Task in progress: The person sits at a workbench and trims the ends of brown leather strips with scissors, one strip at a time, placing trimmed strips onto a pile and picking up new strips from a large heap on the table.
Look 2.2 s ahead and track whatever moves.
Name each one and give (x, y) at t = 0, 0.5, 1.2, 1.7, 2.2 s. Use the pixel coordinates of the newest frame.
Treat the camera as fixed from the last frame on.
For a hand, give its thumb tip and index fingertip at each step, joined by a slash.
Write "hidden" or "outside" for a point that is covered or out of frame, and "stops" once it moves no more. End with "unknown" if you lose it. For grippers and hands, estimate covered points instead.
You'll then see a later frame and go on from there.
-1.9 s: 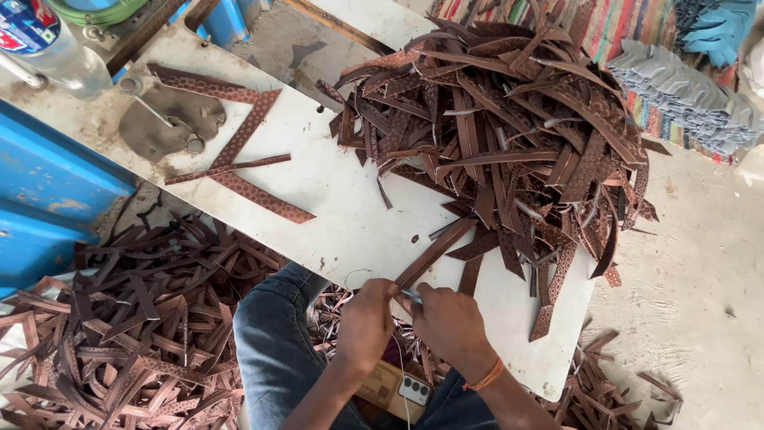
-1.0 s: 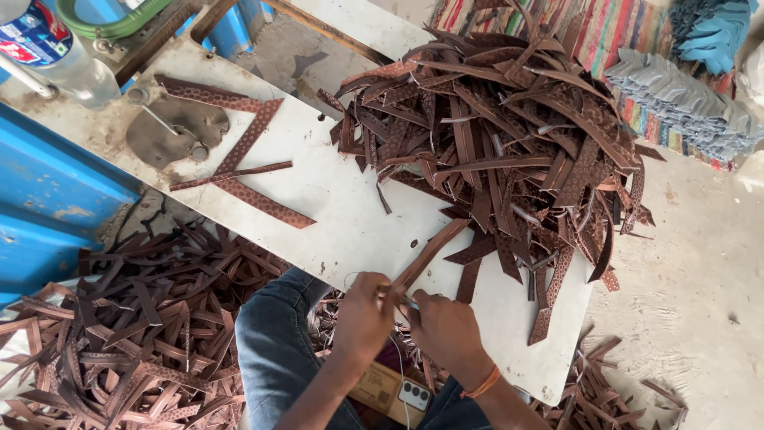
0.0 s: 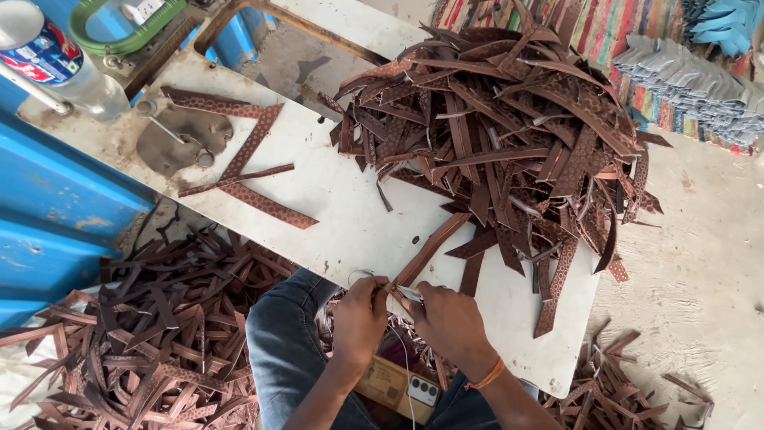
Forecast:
small metal scissors: (408, 294) (405, 291) (404, 294) (402, 291) (410, 315)
brown leather strip: (426, 254) (427, 252) (431, 259) (429, 253) (403, 275)
left hand: (385, 286)/(383, 282) (383, 284)/(384, 286) (381, 277)/(379, 285) (384, 281)/(377, 289) (344, 290)/(349, 287)
right hand: (411, 302)/(420, 297) (406, 298)/(414, 297) (401, 302)/(414, 298) (403, 300)/(415, 295) (407, 325)/(420, 309)

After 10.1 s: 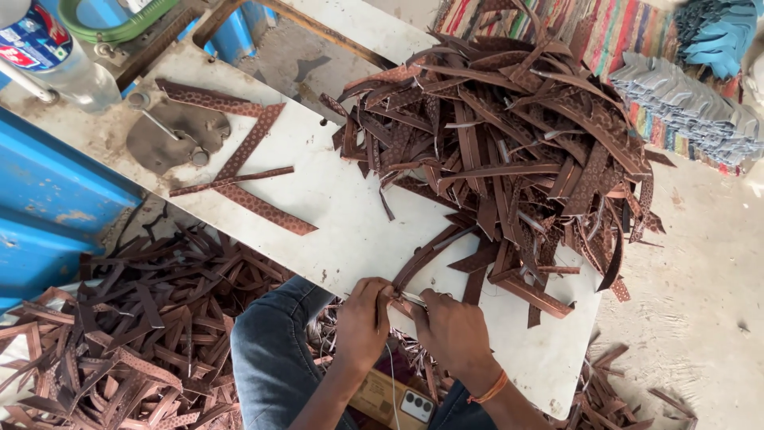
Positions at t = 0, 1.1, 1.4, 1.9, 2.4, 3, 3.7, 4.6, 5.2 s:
small metal scissors: (414, 299) (412, 301) (406, 292) (409, 295) (408, 289) (401, 291) (414, 298) (446, 341) (473, 376)
brown leather strip: (532, 295) (532, 295) (532, 295) (532, 295) (532, 295) (532, 295) (532, 295) (532, 295) (429, 295)
left hand: (386, 289)/(387, 289) (385, 286)/(389, 285) (378, 284)/(386, 285) (381, 289)/(380, 284) (373, 280)/(374, 285) (364, 274)/(371, 280) (360, 276)/(371, 282) (350, 344)/(351, 337) (420, 334)/(427, 332)
right hand: (415, 307)/(428, 309) (411, 307)/(427, 309) (410, 302)/(421, 305) (409, 301)/(424, 303) (406, 295)/(422, 298) (400, 296)/(413, 298) (408, 302)/(422, 295) (456, 326)/(451, 305) (458, 374)/(458, 345)

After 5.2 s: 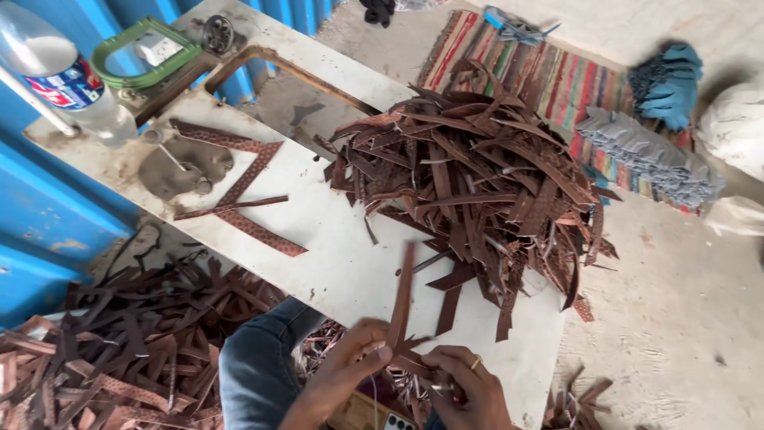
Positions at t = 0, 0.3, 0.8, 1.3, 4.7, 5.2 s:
small metal scissors: (442, 385) (422, 394) (421, 384) (413, 337) (514, 355) hidden
brown leather strip: (400, 311) (379, 291) (367, 300) (385, 273) hidden hidden
brown leather strip: hidden hidden hidden hidden (487, 340) (538, 396)
left hand: (391, 344)/(399, 345) (367, 350)/(358, 346) (361, 344)/(363, 351) (364, 307)/(356, 303) unknown
right hand: (429, 385)/(427, 356) (412, 382)/(402, 356) (417, 372)/(402, 340) (407, 334)/(400, 313) (489, 350)/(491, 334) outside/(517, 397)

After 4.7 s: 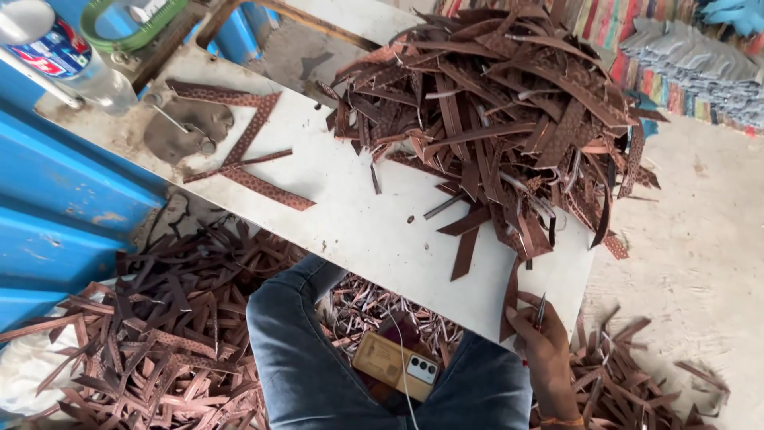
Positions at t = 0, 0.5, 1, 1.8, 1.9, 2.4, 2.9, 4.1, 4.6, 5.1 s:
small metal scissors: (540, 314) hidden hidden (437, 286) (432, 281) (421, 277) (434, 281) (409, 287) stops
brown leather strip: (511, 299) (564, 355) (388, 290) (400, 236) (406, 237) (401, 234) (406, 234) (409, 238) stops
right hand: (513, 309)/(516, 293) (549, 390)/(542, 355) (436, 331)/(422, 310) (424, 288)/(424, 266) (422, 279)/(424, 256) (401, 282)/(406, 283) (417, 281)/(430, 281) (411, 295)/(422, 287) stops

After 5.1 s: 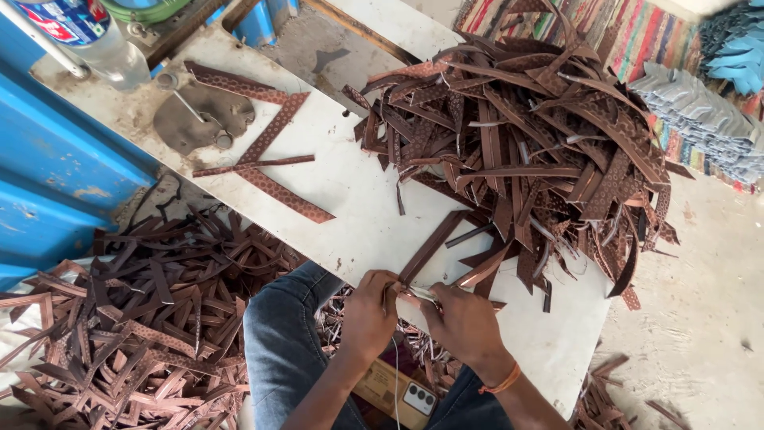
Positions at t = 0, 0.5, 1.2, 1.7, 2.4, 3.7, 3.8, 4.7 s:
small metal scissors: (421, 294) (417, 290) (419, 294) (417, 293) (415, 291) (410, 286) stops
right hand: (424, 305)/(432, 295) (418, 296)/(434, 300) (425, 302)/(435, 298) (420, 300)/(434, 304) (415, 297)/(431, 299) (411, 295)/(425, 292) (412, 296)/(426, 294) (406, 299)/(424, 292)

